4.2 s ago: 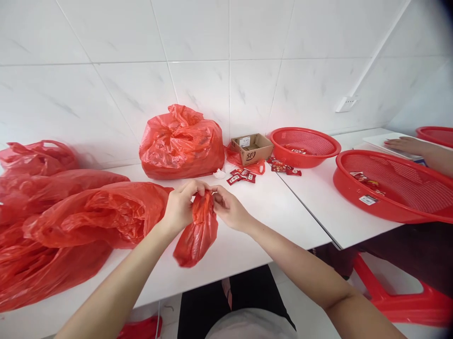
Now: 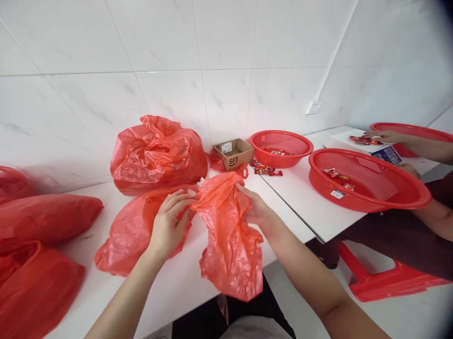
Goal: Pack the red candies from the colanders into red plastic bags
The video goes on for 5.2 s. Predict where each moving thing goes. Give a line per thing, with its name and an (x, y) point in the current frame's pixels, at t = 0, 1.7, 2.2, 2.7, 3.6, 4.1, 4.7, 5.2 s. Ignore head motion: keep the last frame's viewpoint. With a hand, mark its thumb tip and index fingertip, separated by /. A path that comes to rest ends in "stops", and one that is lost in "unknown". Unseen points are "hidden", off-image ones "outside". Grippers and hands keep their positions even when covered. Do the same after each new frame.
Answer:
red plastic bag of spare bags: (138, 231) (96, 234) stops
small red plastic bag: (229, 235) (222, 213) (229, 219) (213, 231) (227, 235) (220, 230) (212, 224) (208, 227)
large red plastic colander: (365, 181) (356, 173) (266, 150) (214, 154) (226, 146) (300, 175) (344, 192) (352, 189)
batch of wrapped red candies: (339, 178) (339, 178) (237, 182) (211, 183) (221, 193) (224, 203) (227, 217) (223, 225)
left hand: (192, 208)/(196, 200) (202, 213)/(206, 196) (217, 185)/(221, 187) unknown
right hand: (232, 183)/(224, 199) (381, 198)/(375, 196) (304, 171)/(299, 164) (237, 211)/(238, 207) (264, 215)/(258, 208) unknown

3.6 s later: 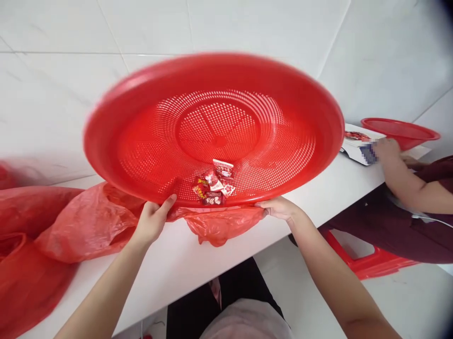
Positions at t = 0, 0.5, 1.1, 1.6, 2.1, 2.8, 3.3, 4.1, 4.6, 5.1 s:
small red plastic bag: (219, 225) (213, 220) (205, 215) (201, 218) (205, 211) (195, 225) (188, 231) (196, 225) (200, 212) (197, 223)
large red plastic colander: (214, 134) (281, 162) (333, 184) (345, 163) stops
batch of wrapped red candies: (214, 186) (217, 195) (220, 208) (216, 216) (217, 215) hidden hidden hidden hidden hidden

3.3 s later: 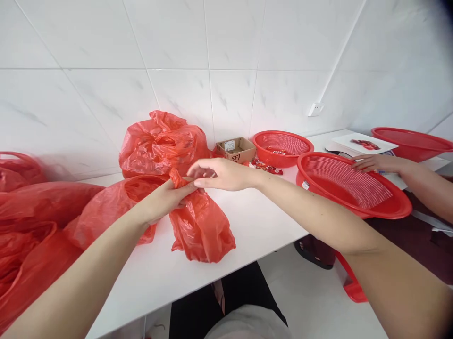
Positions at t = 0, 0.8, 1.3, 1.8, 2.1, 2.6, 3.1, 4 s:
small red plastic bag: (202, 226) (208, 222) (210, 211) (207, 222) (205, 227) (209, 222) (209, 220) (211, 227)
left hand: (202, 183)/(204, 185) (187, 198)/(199, 189) (188, 216)/(193, 224) unknown
right hand: (197, 184)/(188, 179) (197, 191)/(186, 190) (227, 183)/(230, 190) (202, 186)/(213, 164) (212, 219)/(210, 211) (213, 213)/(211, 201) (214, 211)/(212, 202) (210, 176)/(212, 184)

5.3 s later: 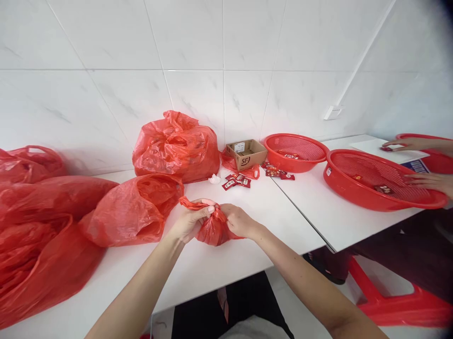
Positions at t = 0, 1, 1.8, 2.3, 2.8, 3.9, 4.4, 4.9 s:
red plastic bag of spare bags: (132, 211) (132, 211) (132, 211) (132, 211) (127, 207) (142, 210) (133, 212) (133, 212)
small red plastic bag: (214, 228) (214, 234) (193, 250) hidden hidden hidden hidden hidden
small red plastic bag: hidden hidden hidden hidden hidden (205, 208) (239, 235) (211, 224)
left hand: (215, 209)/(213, 208) (209, 204)/(208, 201) (175, 220)/(178, 220) unknown
right hand: (222, 218)/(213, 221) (217, 211)/(215, 202) (211, 229)/(209, 235) (161, 204)/(156, 189) (160, 203)/(153, 200) (221, 167)/(216, 173) (230, 176)/(228, 168) (250, 225)/(236, 220)

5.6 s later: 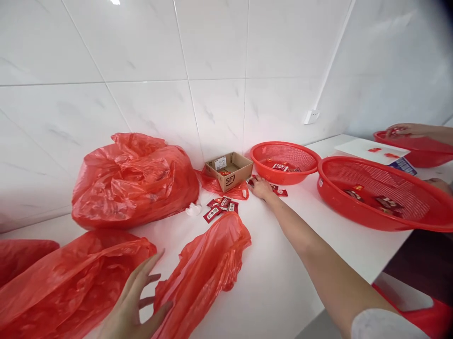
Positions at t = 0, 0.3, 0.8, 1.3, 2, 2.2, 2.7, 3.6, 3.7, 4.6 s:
small red plastic bag: (204, 271) (213, 265) (221, 266) (211, 283) (197, 279) (198, 279) (196, 286) (165, 306) (148, 330) outside
handful of wrapped red candies: (253, 182) (266, 195) (277, 201) (282, 174) (214, 265) (214, 265) (211, 268) hidden hidden hidden
handful of wrapped red candies: (280, 191) (280, 191) (280, 191) (280, 191) (280, 191) (281, 207) (295, 197) hidden hidden hidden
left hand: (169, 292)/(159, 256) (188, 282)/(186, 253) (203, 278)/(202, 252) (200, 282)/(195, 247) (143, 272)/(153, 270) (149, 272)/(158, 266) (145, 290)/(149, 288) outside outside/(38, 322) (121, 303)/(143, 305)
right hand: (247, 185)/(250, 179) (263, 195)/(260, 191) (272, 200)/(274, 197) (274, 175)/(273, 180) (255, 214)/(246, 199) (274, 208)/(280, 195) (291, 197)/(290, 196) (239, 243)/(234, 244) (237, 215)/(229, 222) outside/(137, 314)

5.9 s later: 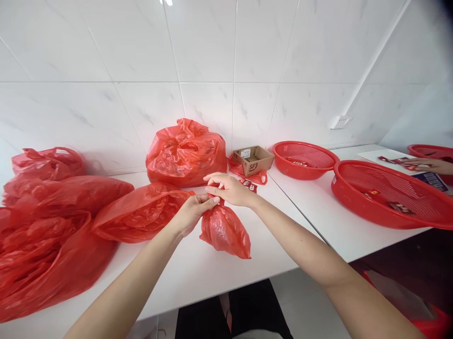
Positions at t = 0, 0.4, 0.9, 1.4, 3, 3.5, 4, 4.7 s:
red plastic bag of spare bags: (142, 214) (142, 214) (142, 214) (142, 214) (142, 214) (142, 214) (142, 214) (177, 200)
small red plastic bag: (225, 231) (214, 231) (214, 215) (215, 222) hidden hidden hidden hidden
left hand: (221, 200)/(222, 206) (218, 202)/(212, 211) (216, 205)/(215, 204) (210, 204)/(206, 205) unknown
right hand: (206, 189)/(209, 193) (207, 190)/(204, 191) (221, 204)/(220, 195) (219, 217)/(211, 206) unknown

